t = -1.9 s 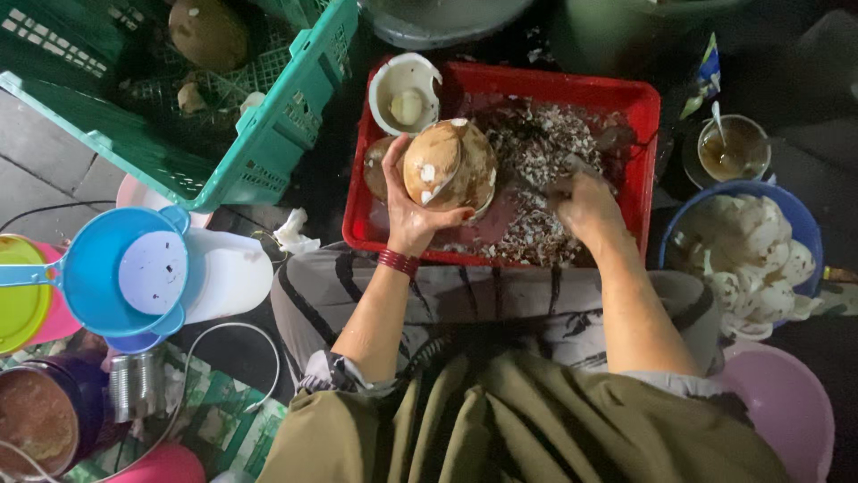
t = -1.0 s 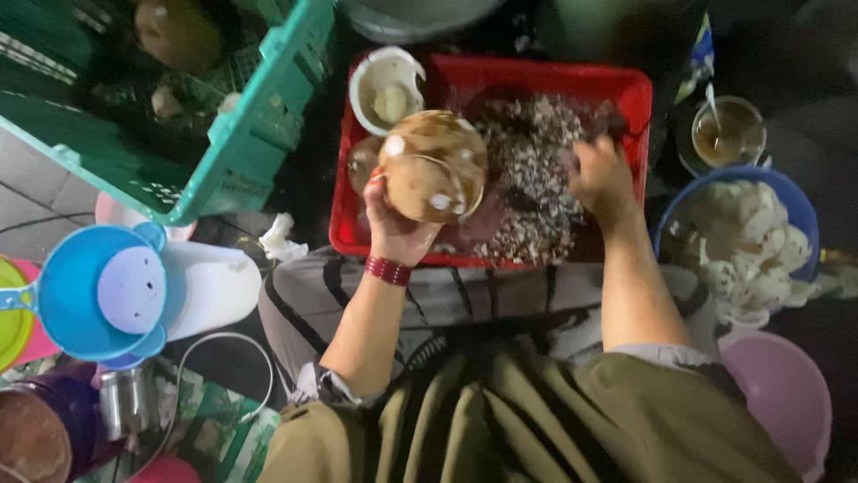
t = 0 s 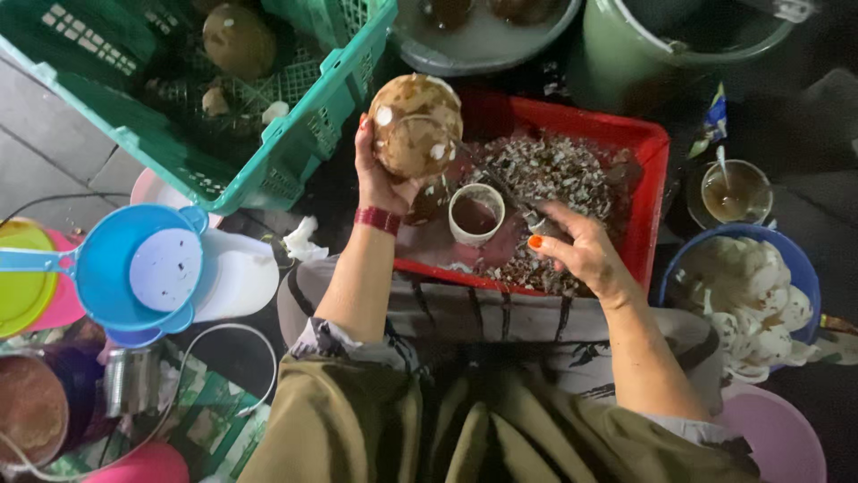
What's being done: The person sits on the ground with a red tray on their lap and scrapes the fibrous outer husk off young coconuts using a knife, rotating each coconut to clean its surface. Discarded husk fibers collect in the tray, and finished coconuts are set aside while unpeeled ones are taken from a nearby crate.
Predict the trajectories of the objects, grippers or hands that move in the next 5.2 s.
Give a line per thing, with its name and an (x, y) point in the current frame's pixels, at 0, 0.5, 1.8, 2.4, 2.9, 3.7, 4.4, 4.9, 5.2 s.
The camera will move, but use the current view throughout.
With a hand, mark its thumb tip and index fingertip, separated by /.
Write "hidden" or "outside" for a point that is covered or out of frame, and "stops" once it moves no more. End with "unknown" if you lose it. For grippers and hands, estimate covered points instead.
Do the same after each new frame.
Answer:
brown coconut with white patches: (416, 126) (406, 125) (331, 80) outside (7, 208) (29, 207) (41, 209) (457, 185) (479, 206)
long dark-bladed knife: (512, 195) (494, 188) (452, 132) (146, 204) (168, 223) (203, 224) (444, 204) (583, 191) (590, 213)
left hand: (359, 123)/(398, 103) (354, 123)/(376, 107) (270, 98)/(286, 65) outside outside (55, 209)/outside (37, 204)/outside (486, 208)/(427, 156) (498, 233)/(456, 176)
right hand: (545, 238)/(538, 204) (536, 236)/(524, 206) (520, 179)/(497, 137) (261, 202)/(242, 187) (246, 231)/(234, 206) (276, 233)/(267, 215) (409, 192)/(411, 168) (587, 212)/(592, 187) (565, 264)/(580, 229)

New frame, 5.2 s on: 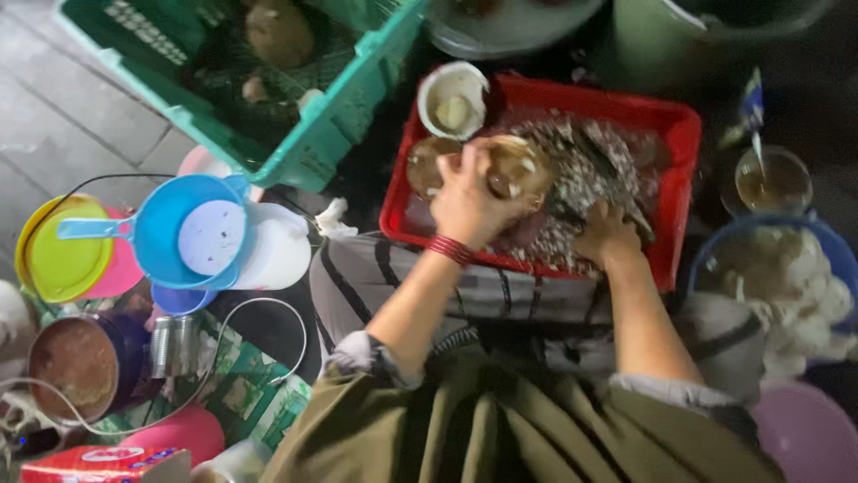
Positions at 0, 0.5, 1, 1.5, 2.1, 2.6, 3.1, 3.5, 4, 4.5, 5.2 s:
brown coconut with white patches: (507, 174) (516, 184) (530, 189) (527, 184) (528, 188) (527, 189) (533, 191) (534, 194) (537, 195) (532, 190) (520, 186)
small dark-handled peeler: hidden hidden (566, 160) (558, 152) (559, 151) (557, 156) (555, 160) (562, 158) (570, 155) (550, 157) (537, 157)
left hand: (526, 202)/(485, 145) (524, 225)/(486, 150) (533, 232)/(511, 150) (536, 225)/(511, 146) (537, 228)/(516, 152) (539, 235)/(523, 159) (542, 232)/(525, 156) (541, 234)/(527, 157) (548, 239)/(532, 159) (535, 234)/(524, 152) (530, 213)/(514, 147)
right hand: (592, 244)/(607, 209) (579, 241)/(601, 201) (586, 186)/(578, 158) (553, 167)/(540, 164) (550, 167)/(538, 167) (547, 179)/(544, 168) (562, 166)/(551, 166) (559, 171)/(549, 171) (565, 175)/(556, 174) (554, 177)/(547, 178) (539, 185)/(538, 175)

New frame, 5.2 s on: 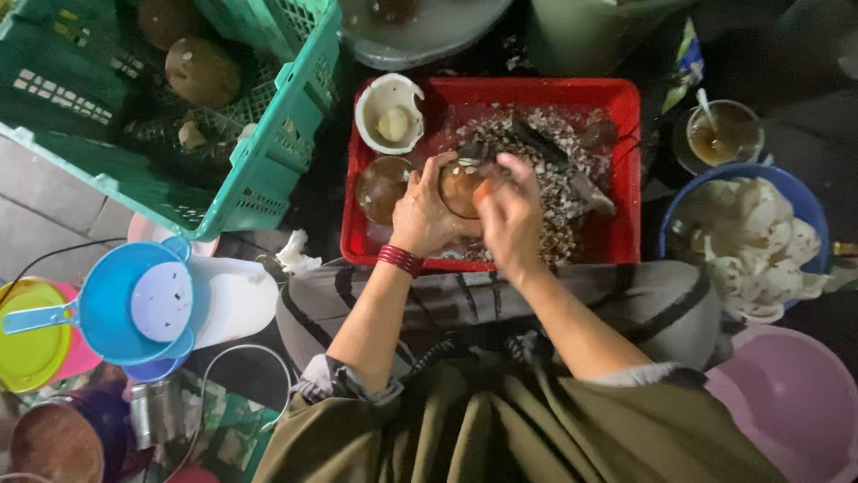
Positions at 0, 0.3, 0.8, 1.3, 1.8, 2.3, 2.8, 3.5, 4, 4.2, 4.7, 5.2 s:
brown coconut with white patches: (465, 189) (471, 192) (473, 194) (482, 198) (471, 188) (469, 200) (482, 201) (471, 188) (485, 197) (479, 194) (472, 195) (483, 193)
small dark-handled peeler: (476, 158) (494, 159) (484, 164) (493, 157) (523, 137) (439, 191) (499, 136) (471, 172) (499, 156) (494, 149) (481, 169) (507, 144)
left hand: (480, 214)/(453, 152) (484, 236)/(454, 158) (490, 228)/(467, 158) (485, 242)/(468, 168) (486, 235)/(461, 160) (492, 225)/(468, 153) (491, 243)/(483, 164) (495, 227)/(480, 154) (490, 238)/(475, 156) (492, 235)/(477, 164) (492, 220)/(470, 157) (491, 241)/(471, 169)
right hand: (483, 186)/(481, 175) (491, 184)/(485, 175) (490, 177)/(484, 164) (491, 172)/(489, 164) (515, 154)/(503, 150) (474, 198)/(472, 182) (494, 170)/(483, 170) (504, 173)/(505, 157) (497, 165)/(501, 165) (499, 164)/(494, 165) (496, 181)/(499, 158) (502, 168)/(490, 175)

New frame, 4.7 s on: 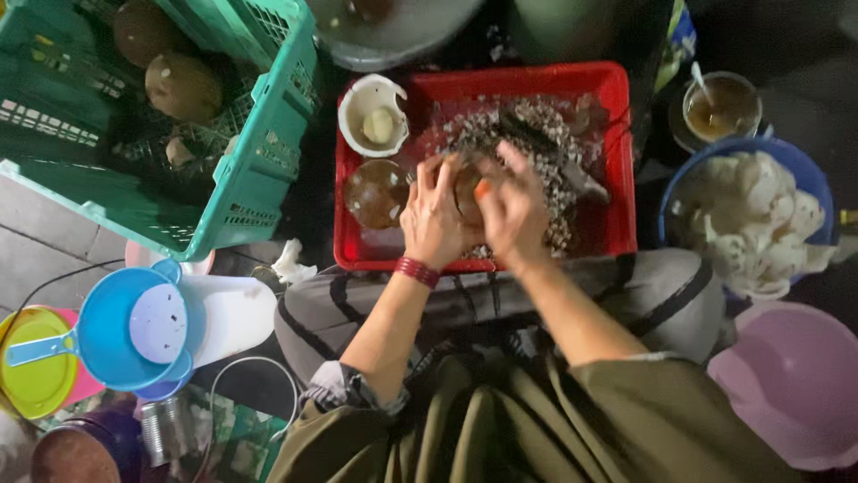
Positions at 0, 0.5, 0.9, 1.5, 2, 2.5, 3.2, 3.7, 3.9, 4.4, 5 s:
brown coconut with white patches: (468, 190) (478, 188) (477, 187) (478, 190) (470, 194) (477, 188) (481, 183) (487, 192) (490, 193) (473, 189) (481, 191)
small dark-handled peeler: (475, 164) (500, 135) (501, 139) (492, 147) (464, 150) (459, 181) (480, 146) (485, 171) (510, 145) (449, 189) (480, 174)
left hand: (490, 215)/(462, 153) (490, 235)/(464, 164) (482, 227)/(477, 152) (490, 216)/(469, 155) (496, 225)/(478, 160) (505, 216)/(479, 145) (504, 232)/(478, 161) (503, 229)/(478, 153) (502, 240)/(478, 164) (499, 218)/(478, 150) (504, 221)/(478, 149)
right hand: (491, 174)/(492, 151) (497, 160)/(486, 167) (504, 163)/(505, 167) (495, 165)/(492, 145) (496, 165)/(494, 154) (503, 167)/(506, 151) (499, 167)/(497, 153) (509, 173)/(504, 180) (508, 169)/(504, 164) (486, 192)/(485, 174) (502, 177)/(499, 175)

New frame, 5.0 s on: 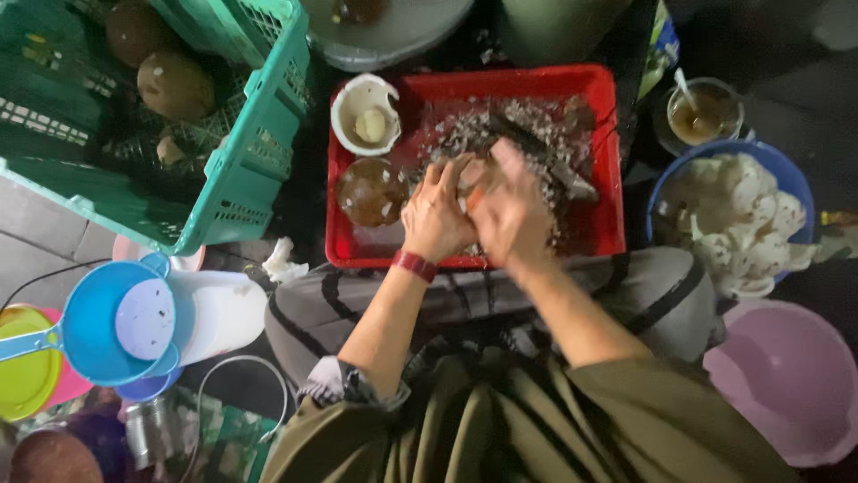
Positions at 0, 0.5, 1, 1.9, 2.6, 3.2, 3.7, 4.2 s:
brown coconut with white patches: (469, 190) (486, 193) (485, 197) (475, 189) (478, 188) (470, 191) (461, 182) (481, 187)
small dark-handled peeler: (468, 173) (501, 133) (506, 142) (498, 147) (516, 133) (495, 156) (456, 170) (505, 132)
left hand: (492, 219)/(467, 149) (490, 238)/(471, 164) (495, 237)/(488, 166) (492, 226)/(467, 150) (486, 222)/(478, 145) (486, 227)/(460, 158) (489, 219)/(462, 153) (496, 226)/(473, 160)
right hand: (489, 176)/(486, 175) (493, 161)/(485, 159) (505, 167)/(491, 168) (493, 169)/(489, 159) (507, 157)/(495, 152) (495, 172)/(495, 167) (480, 187)/(484, 178) (499, 159)/(490, 153)

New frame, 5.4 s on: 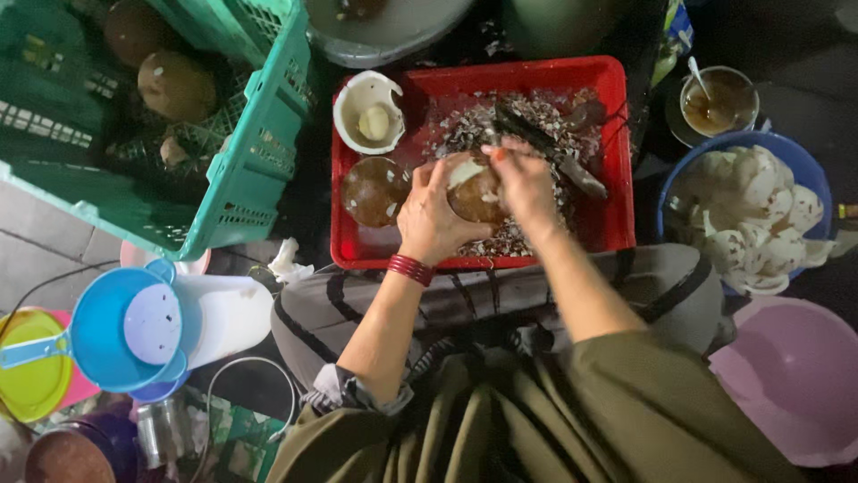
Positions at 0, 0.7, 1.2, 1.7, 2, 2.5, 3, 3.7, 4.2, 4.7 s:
small dark-handled peeler: (491, 145) (497, 143) (447, 160) (492, 117) (503, 141) (495, 148) (492, 152) (478, 155) (508, 142) (466, 166)
left hand: (490, 232)/(464, 160) (492, 229)/(464, 157) (492, 212)/(475, 158) (493, 228)/(474, 146) (497, 217)/(466, 144) (496, 220)/(477, 154) (505, 229)/(477, 154) (493, 229)/(475, 152) (496, 238)/(475, 161) (505, 229)/(479, 152)
right hand: (493, 169)/(483, 166) (498, 156)/(489, 157) (484, 163)/(483, 147) (499, 153)/(490, 152) (515, 153)/(502, 150) (499, 164)/(494, 154) (496, 163)/(498, 149) (508, 168)/(504, 156) (509, 160)/(500, 163) (502, 172)/(503, 164)

